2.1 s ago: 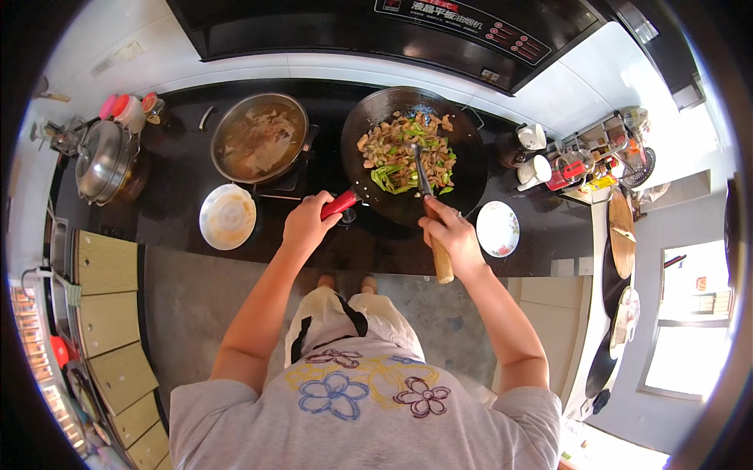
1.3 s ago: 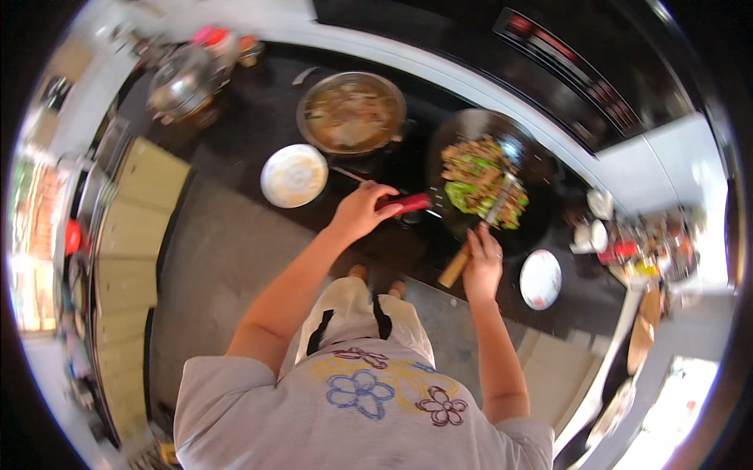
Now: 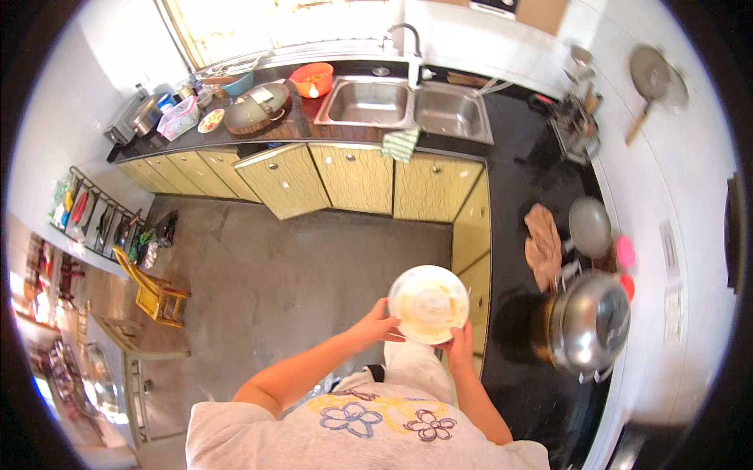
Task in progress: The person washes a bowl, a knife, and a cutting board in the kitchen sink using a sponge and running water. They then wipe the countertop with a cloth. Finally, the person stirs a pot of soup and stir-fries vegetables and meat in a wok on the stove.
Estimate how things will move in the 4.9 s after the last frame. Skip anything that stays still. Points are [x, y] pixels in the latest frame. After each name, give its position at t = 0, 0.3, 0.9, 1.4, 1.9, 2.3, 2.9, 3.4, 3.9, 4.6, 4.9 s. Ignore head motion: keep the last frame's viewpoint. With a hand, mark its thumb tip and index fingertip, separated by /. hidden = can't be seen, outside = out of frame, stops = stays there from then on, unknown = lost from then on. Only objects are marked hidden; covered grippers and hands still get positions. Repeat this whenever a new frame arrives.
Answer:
white patterned bowl: [428, 304] [385, 195] [382, 100] [383, 97] [383, 96] [383, 96] [381, 101] [381, 110] [393, 107] [387, 95] [378, 102]
white faucet lever: [427, 74] [427, 74] [427, 74] [441, 90] [438, 92] [438, 93] [432, 80] stops
left hand: [401, 320]/[396, 302] [365, 214]/[368, 211] [362, 101]/[365, 106] [362, 101]/[366, 107] [363, 101]/[366, 106] [363, 101]/[367, 106] [367, 98]/[367, 106] [362, 106]/[362, 111] [391, 114]/[391, 118] [371, 94]/[372, 99] [360, 103]/[363, 110]
right hand: [451, 327]/[455, 309] [416, 201]/[413, 191] [428, 93]/[426, 100] [444, 96]/[442, 97] [443, 97]/[441, 98] [445, 99]/[443, 101] [373, 108]/[377, 97] [397, 103]/[400, 102] [406, 97]/[410, 97] [378, 100]/[383, 85] [378, 109]/[378, 94]

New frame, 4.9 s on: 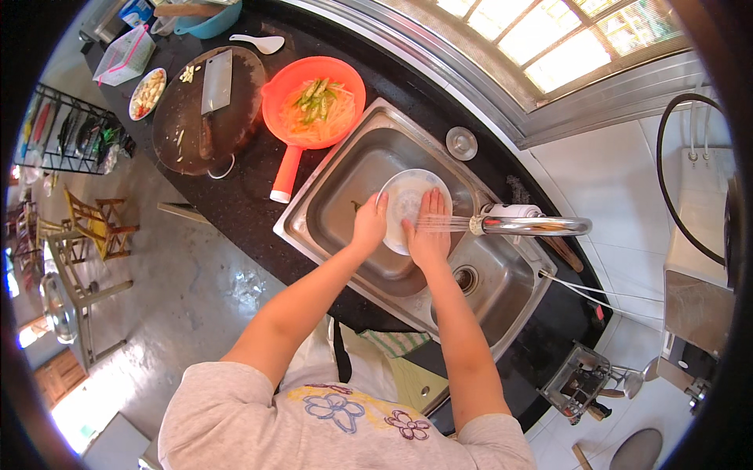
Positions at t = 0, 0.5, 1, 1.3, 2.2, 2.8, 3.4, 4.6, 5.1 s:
white patterned bowl: [413, 210] [419, 217] [420, 228] [400, 228] [415, 228] [434, 265] [361, 265] [168, 134] [154, 123]
plate of chopped pale vegetables and red chili: [147, 94] [147, 94] [147, 94] [147, 94] [147, 94] [147, 94] [147, 94] [156, 83] [168, 49]
left hand: [382, 192]/[383, 194] [390, 200]/[391, 200] [397, 225]/[399, 220] [377, 227]/[379, 209] [392, 224]/[393, 206] [399, 266]/[425, 251] [323, 260]/[343, 255] [162, 107]/[164, 108] [169, 79]/[175, 79]
right hand: [403, 221]/[423, 192] [395, 230]/[403, 193] [449, 222]/[449, 221] [417, 228]/[417, 228] [520, 241]/[514, 233] [435, 255]/[444, 234] [415, 247]/[424, 226] [193, 132]/[199, 131] [166, 137]/[172, 136]

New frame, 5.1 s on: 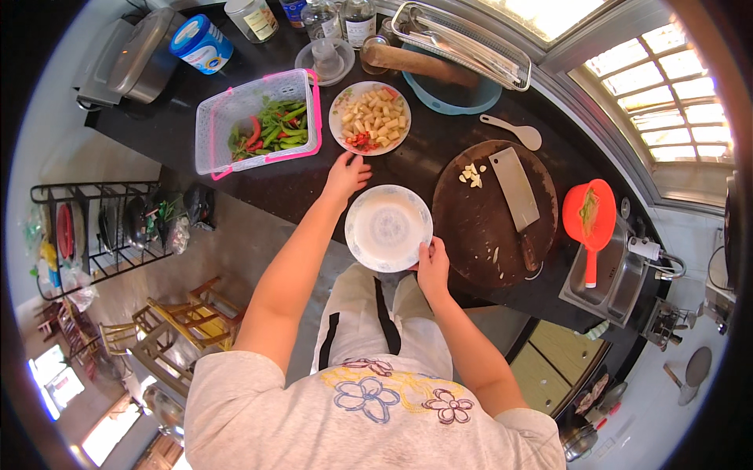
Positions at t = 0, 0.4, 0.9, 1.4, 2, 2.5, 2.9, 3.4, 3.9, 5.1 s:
white patterned bowl: [388, 228] [388, 208] [390, 194] stops
handful of garlic pieces: [473, 175] [473, 175] [473, 175] [468, 178] [472, 179] [401, 191] [412, 189] [418, 197] stops
leftover garlic pieces: hidden hidden hidden hidden hidden [468, 183] [468, 183] [465, 186] [444, 188] [411, 183]
left hand: [363, 157]/[355, 152] [351, 207]/[352, 191] [354, 190]/[355, 174] [454, 186]/[461, 170] [465, 186]/[466, 174] [396, 199]/[399, 189] [402, 206]/[406, 196] [461, 188]/[466, 179] [439, 192]/[440, 183] [404, 188]/[410, 178]
right hand: [421, 243]/[421, 238] [415, 228]/[416, 224] [480, 228]/[483, 221] [466, 190]/[471, 171] [470, 183]/[471, 175] [407, 194]/[406, 185] [421, 195]/[418, 189] [469, 191]/[473, 185] [468, 193]/[471, 187] [470, 205]/[468, 199]

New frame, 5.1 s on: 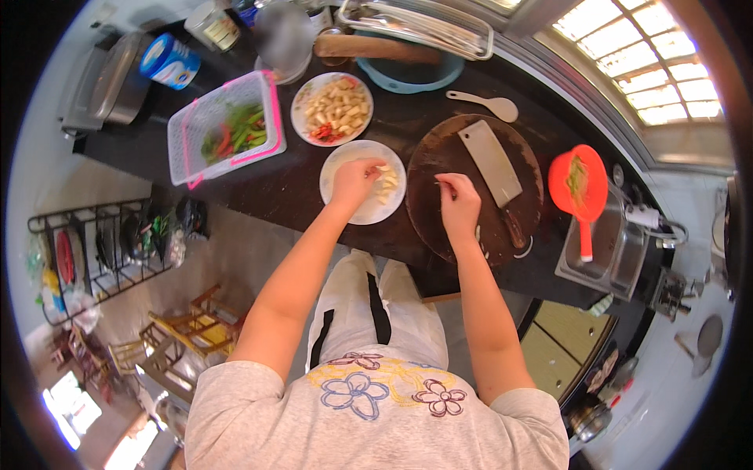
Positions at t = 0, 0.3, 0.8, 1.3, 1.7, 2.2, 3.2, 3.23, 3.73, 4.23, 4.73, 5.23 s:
cleaver with wooden handle: [494, 172] [494, 172] [493, 182] [454, 215] [438, 275] [545, 320] [579, 198] [579, 198] [584, 179] [591, 188] [619, 213] [617, 229]
round dark wooden cutting board: [474, 190] [474, 190] [474, 190] [470, 187] [510, 264] [566, 318] [594, 248] [594, 246] [588, 234] [589, 233] [601, 232] [601, 232]
white faucet lever: hidden hidden hidden [653, 224] [653, 224] [653, 224] [653, 224] [653, 224] [653, 224] [653, 224] [653, 224] [635, 211]
left hand: [375, 175]/[380, 165] [379, 171]/[386, 159] [473, 203]/[469, 205] [457, 257]/[445, 245] [453, 305]/[434, 299] [532, 346]/[525, 334] [576, 216]/[569, 202] [577, 215]/[570, 202] [579, 201]/[571, 186] [585, 207]/[580, 192] [615, 230]/[607, 223] [615, 233]/[612, 235]
right hand: [444, 184]/[441, 179] [511, 227]/[523, 219] [486, 235]/[502, 224] [510, 231]/[508, 230] [519, 321]/[526, 319] [568, 354]/[572, 350] [599, 274]/[600, 277] [599, 272]/[599, 275] [586, 251]/[584, 244] [580, 245]/[575, 237] [598, 253]/[593, 253] [628, 197]/[625, 197]

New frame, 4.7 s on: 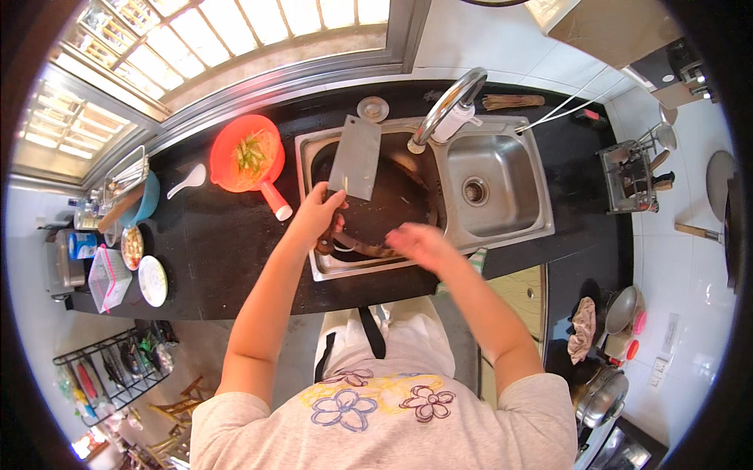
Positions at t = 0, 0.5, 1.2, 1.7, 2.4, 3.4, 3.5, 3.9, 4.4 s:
cleaver with wooden handle: [353, 166] [424, 164] [426, 143] [410, 167] [412, 189] [392, 181] [389, 183] [390, 179] [424, 161]
green striped dishcloth: [473, 263] [473, 263] [473, 263] [449, 279] [394, 166] [382, 192] [387, 183] [422, 164] [388, 192]
left hand: [345, 193]/[340, 192] [399, 187]/[401, 190] [392, 167]/[403, 171] [387, 190]/[393, 193] [393, 215]/[398, 213] [383, 234]/[386, 223] [381, 236]/[384, 225] [381, 238]/[383, 228] [394, 225]/[399, 214]
right hand: [404, 223]/[397, 227] [463, 118]/[462, 122] [468, 132]/[468, 135] [459, 273]/[464, 262] [393, 168]/[396, 162] [386, 192]/[383, 185] [392, 182]/[389, 175] [421, 159]/[422, 152] [394, 191]/[390, 187]

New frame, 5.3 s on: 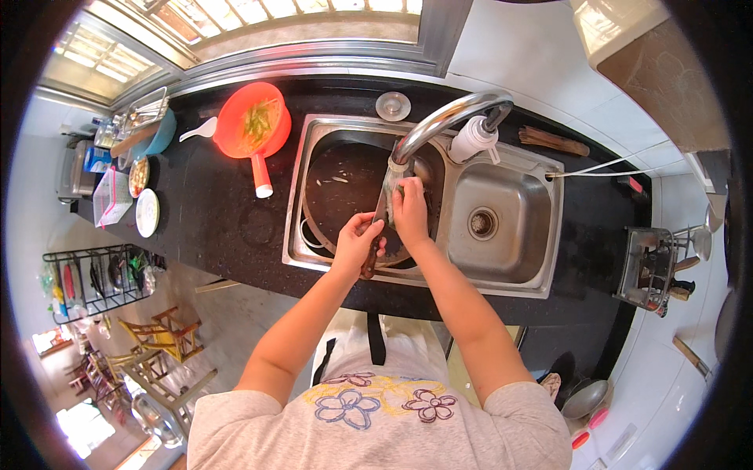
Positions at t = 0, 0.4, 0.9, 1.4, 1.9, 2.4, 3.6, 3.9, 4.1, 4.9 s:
cleaver with wooden handle: [382, 206] [381, 209] [325, 216] [305, 204] [305, 204] [305, 204] [338, 211] [333, 220] [336, 220] [364, 228]
green striped dishcloth: [399, 181] [419, 181] [399, 196] [391, 177] [400, 198] [400, 201] [489, 181] [493, 173] [468, 188] [422, 181]
left hand: [380, 223]/[379, 215] [367, 239]/[366, 231] [318, 236]/[314, 224] [346, 206]/[344, 188] [395, 182]/[406, 199] [402, 199]/[416, 206] [345, 225]/[329, 205] [316, 247]/[301, 239] [332, 239]/[321, 238] [363, 259]/[362, 256]
right hand: [395, 191]/[399, 182] [420, 178]/[422, 171] [401, 184]/[403, 179] [399, 176]/[400, 171] [407, 201]/[407, 185] [395, 188]/[386, 184] [499, 161]/[497, 161] [502, 154]/[501, 150] [478, 188]/[479, 166] [421, 189]/[428, 170]

